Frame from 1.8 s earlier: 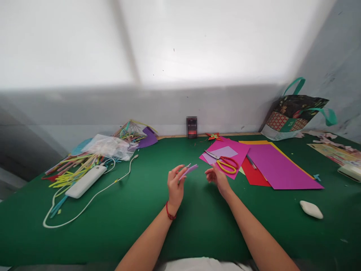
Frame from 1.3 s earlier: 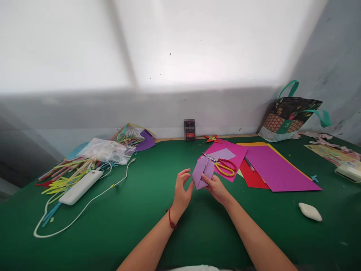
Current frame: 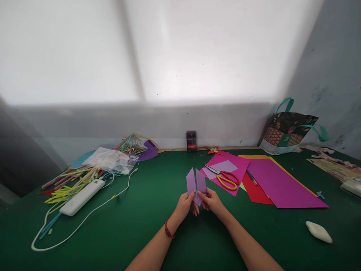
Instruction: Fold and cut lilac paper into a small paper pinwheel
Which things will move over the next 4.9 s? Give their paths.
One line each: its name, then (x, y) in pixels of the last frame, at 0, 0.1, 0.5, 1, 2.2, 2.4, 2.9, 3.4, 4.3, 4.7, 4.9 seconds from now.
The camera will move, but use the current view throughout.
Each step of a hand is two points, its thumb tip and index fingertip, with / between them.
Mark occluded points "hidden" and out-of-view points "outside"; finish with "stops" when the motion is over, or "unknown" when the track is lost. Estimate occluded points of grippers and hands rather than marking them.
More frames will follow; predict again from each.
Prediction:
left hand: (196, 190)/(200, 204) (195, 188)/(199, 203) (196, 189)/(194, 193) (196, 189)/(193, 193) (197, 194)/(199, 198) (198, 195)/(200, 201) (199, 193)/(197, 202) (197, 193)/(200, 193) (200, 200)/(209, 196) (195, 190)/(187, 181) (188, 185)/(182, 182)
right hand: (198, 191)/(199, 196) (199, 189)/(198, 196) (198, 189)/(198, 193) (197, 190)/(200, 195) (202, 190)/(200, 190) (202, 189)/(203, 194) (201, 194)/(202, 198) (211, 186)/(210, 188) (208, 185)/(204, 185) (212, 180)/(208, 182) (212, 180)/(206, 180)

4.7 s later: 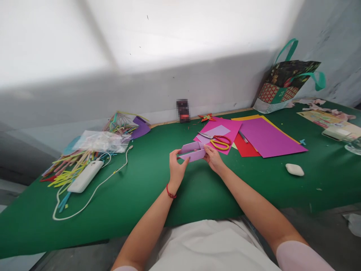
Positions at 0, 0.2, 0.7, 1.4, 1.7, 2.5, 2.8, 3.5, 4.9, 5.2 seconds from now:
folded lilac paper: (192, 152) (190, 152) (189, 153) (193, 178) (191, 168) (199, 168) (191, 166) (199, 162) (197, 164) (196, 165)
left hand: (187, 156)/(179, 149) (181, 153)/(175, 152) (193, 159)/(192, 167) (192, 162)/(193, 165) (184, 154)/(185, 159) (190, 162)/(187, 169) (187, 160)/(186, 167) (187, 157)/(188, 162) (190, 160)/(189, 166) (188, 159)/(187, 166)
right hand: (203, 145)/(199, 147) (203, 145)/(197, 146) (195, 153)/(196, 151) (193, 169)/(194, 167) (190, 160)/(194, 161) (195, 162)/(195, 162) (193, 160)/(191, 162) (198, 148)/(199, 151) (192, 156)/(192, 158) (191, 160)/(190, 161)

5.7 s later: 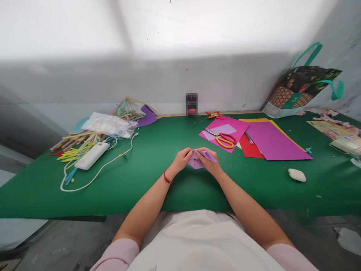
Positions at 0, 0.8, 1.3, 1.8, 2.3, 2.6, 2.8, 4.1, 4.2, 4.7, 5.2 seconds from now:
folded lilac paper: (199, 158) (197, 163) (197, 159) (194, 161) (194, 163) (193, 162) (193, 162) (197, 165) (196, 166) (194, 166) (189, 164)
right hand: (196, 151)/(194, 153) (202, 162)/(192, 153) (204, 161)/(195, 151) (201, 163)/(192, 156) (201, 163)/(192, 158) (200, 163)/(192, 158) (201, 163)/(192, 158) (202, 164)/(193, 157) (202, 164)/(193, 158) (199, 165)/(195, 158) (195, 164)/(191, 157)

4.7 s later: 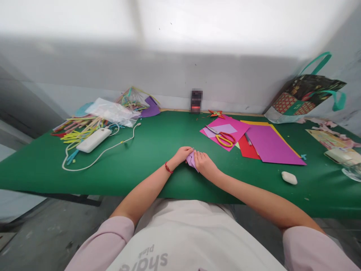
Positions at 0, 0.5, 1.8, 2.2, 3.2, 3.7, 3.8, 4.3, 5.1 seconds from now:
folded lilac paper: (192, 160) (187, 157) (198, 164) (196, 165) (196, 153) (195, 154) stops
right hand: (197, 160)/(193, 152) (193, 158)/(190, 152) (194, 156)/(191, 165) (191, 159)/(194, 164) (197, 148)/(196, 152) (196, 149)/(193, 153) stops

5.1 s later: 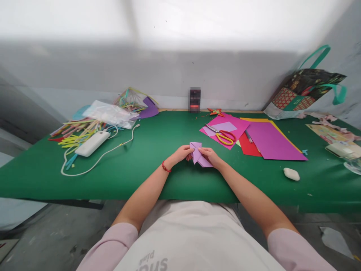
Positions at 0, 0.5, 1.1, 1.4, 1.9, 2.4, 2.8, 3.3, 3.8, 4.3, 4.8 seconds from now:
folded lilac paper: (198, 155) (198, 155) (198, 156) (197, 156) (198, 153) (198, 154) (198, 157) (200, 165) (199, 158) (199, 162) (199, 164)
left hand: (194, 150)/(192, 154) (194, 149)/(192, 155) (196, 150)/(193, 155) (195, 151)/(192, 155) (196, 148)/(196, 152) (197, 152)/(196, 153) (197, 152)/(195, 155) (200, 159)/(196, 161) (199, 152)/(194, 160) (201, 158)/(196, 162) (202, 159)/(196, 163)
right hand: (198, 149)/(194, 154) (198, 149)/(195, 154) (197, 150)/(195, 156) (197, 150)/(195, 155) (198, 148)/(196, 154) (198, 149)/(194, 154) (198, 149)/(198, 156) (199, 150)/(200, 160) (201, 146)/(204, 154) (200, 148)/(202, 156) (198, 149)/(200, 158)

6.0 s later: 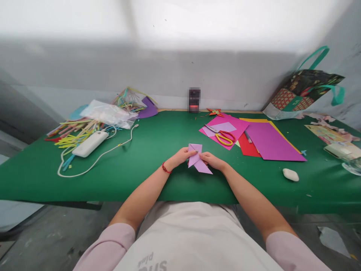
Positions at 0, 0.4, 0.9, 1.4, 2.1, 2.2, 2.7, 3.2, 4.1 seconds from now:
left hand: (198, 152)/(195, 157) (198, 154)/(194, 159) (202, 157)/(198, 162) (201, 158)/(198, 162) (200, 159)/(201, 160) (201, 158)/(201, 161) (204, 160)/(196, 167) (203, 157)/(198, 165) (199, 151)/(194, 160)
right hand: (199, 154)/(204, 162) (196, 154)/(204, 163) (200, 149)/(206, 163) (198, 150)/(206, 162) (196, 152)/(200, 160) (197, 151)/(201, 159) (199, 150)/(204, 160) (198, 149)/(204, 160) (196, 152)/(193, 163)

